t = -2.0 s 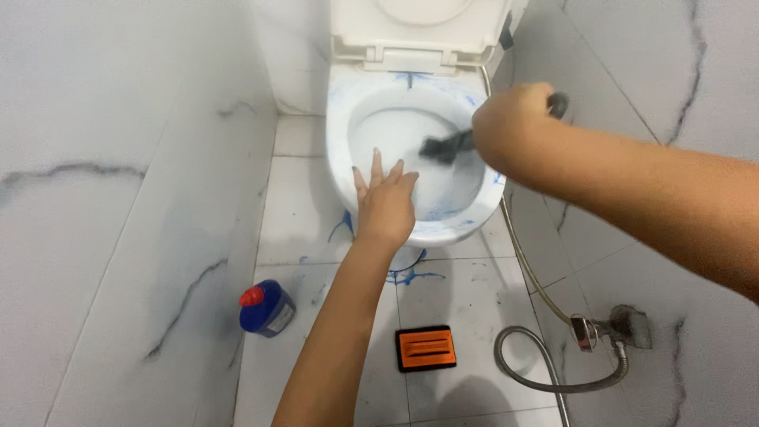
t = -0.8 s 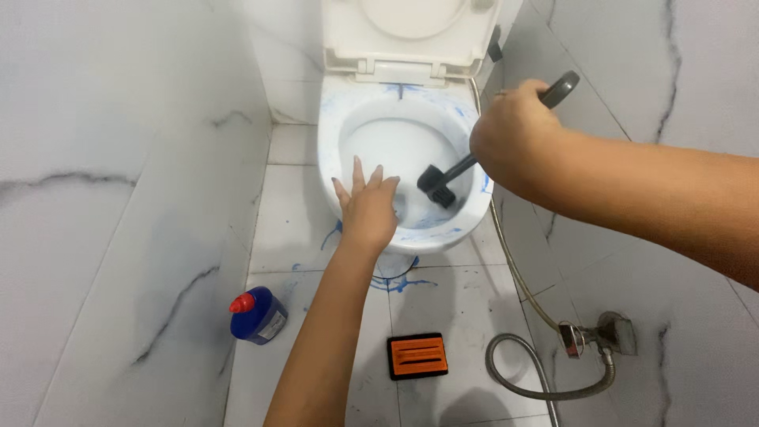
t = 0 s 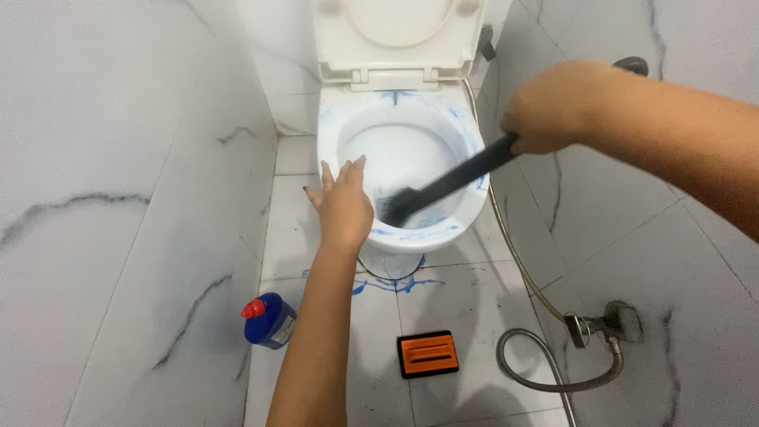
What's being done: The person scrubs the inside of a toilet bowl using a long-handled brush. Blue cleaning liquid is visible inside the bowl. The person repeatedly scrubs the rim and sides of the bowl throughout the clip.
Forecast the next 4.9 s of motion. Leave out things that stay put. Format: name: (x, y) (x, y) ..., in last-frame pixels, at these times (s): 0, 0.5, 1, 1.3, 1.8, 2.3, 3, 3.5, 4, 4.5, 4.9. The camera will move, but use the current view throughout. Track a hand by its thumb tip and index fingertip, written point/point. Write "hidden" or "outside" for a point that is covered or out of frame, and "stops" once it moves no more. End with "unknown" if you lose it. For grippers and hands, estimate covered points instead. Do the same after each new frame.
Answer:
black long-handled toilet brush: (496, 154) (498, 175) (487, 179) (489, 186) (419, 202) (434, 206) (432, 219) (422, 185) (408, 197) (408, 202) (443, 176)
left hand: (355, 195)/(360, 159) (341, 200)/(348, 161) (339, 198)/(343, 158) (340, 199)/(347, 161) (344, 198)/(351, 161) (351, 196)/(354, 157) (362, 198)/(370, 167) (366, 194)/(377, 166) (366, 198)/(376, 168) stops
right hand: (525, 151)/(531, 145) (524, 158)/(531, 161) (513, 174)/(521, 174) (519, 176)/(522, 178) (464, 212)/(460, 200) (475, 206)/(475, 207) (462, 229)/(466, 233) (445, 182)/(445, 177) (431, 192)/(433, 189) (426, 185)/(428, 183) (479, 166)/(480, 169)

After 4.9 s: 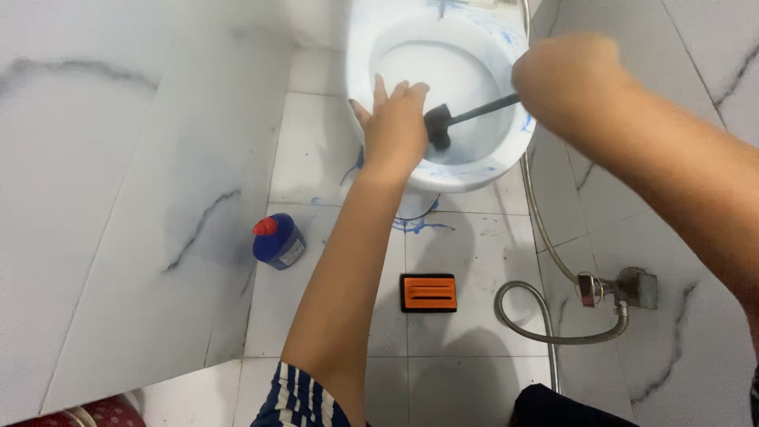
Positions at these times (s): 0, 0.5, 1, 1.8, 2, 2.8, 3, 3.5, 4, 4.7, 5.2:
black long-handled toilet brush: (500, 103) (555, 59) (594, 61) (509, 95) (506, 97) (490, 89) (474, 88) (487, 61) (523, 68) (505, 70) (518, 62)
left hand: (409, 116)/(424, 89) (415, 111)/(432, 80) (399, 85)/(409, 55) (389, 88)/(390, 57) (392, 92)/(394, 60) (408, 108)/(418, 74) (404, 104)/(410, 63) (385, 106)/(393, 56) (395, 104)/(403, 61) (459, 148)/(496, 111) (471, 157)/(512, 111)
right hand: (550, 97)/(548, 102) (600, 86)/(613, 86) (623, 68)/(639, 68) (571, 86)/(566, 96) (564, 109)/(551, 120) (523, 156)/(521, 157) (509, 158)/(514, 153) (548, 132)/(542, 119) (573, 150)/(575, 135) (533, 157)/(536, 134) (541, 136)/(571, 141)

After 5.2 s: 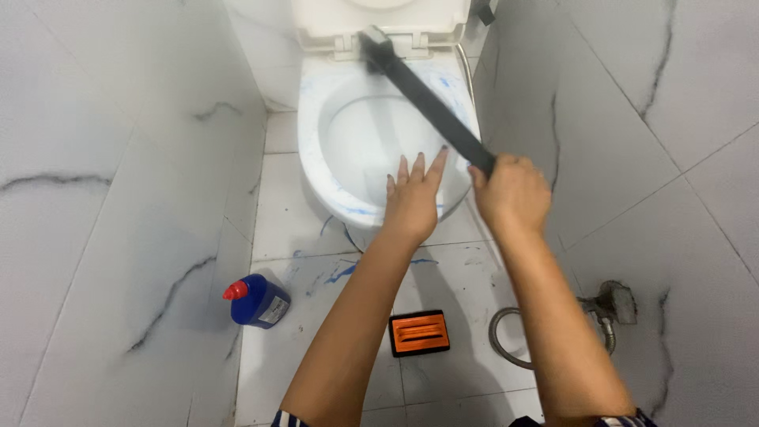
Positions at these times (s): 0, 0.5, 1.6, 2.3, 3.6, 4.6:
black long-handled toilet brush: (433, 109) (428, 113) (451, 111) (460, 108) (535, 134) (615, 194)
left hand: (414, 198)/(443, 150) (438, 185)/(444, 138) (447, 191)/(472, 147) (455, 195)/(472, 149) (510, 207)/(542, 142) (559, 225)/(622, 176)
right hand: (469, 170)/(500, 170) (463, 181)/(488, 173) (491, 185)/(507, 178) (497, 177)/(514, 172) (573, 201)/(594, 190) (743, 278)/(751, 223)

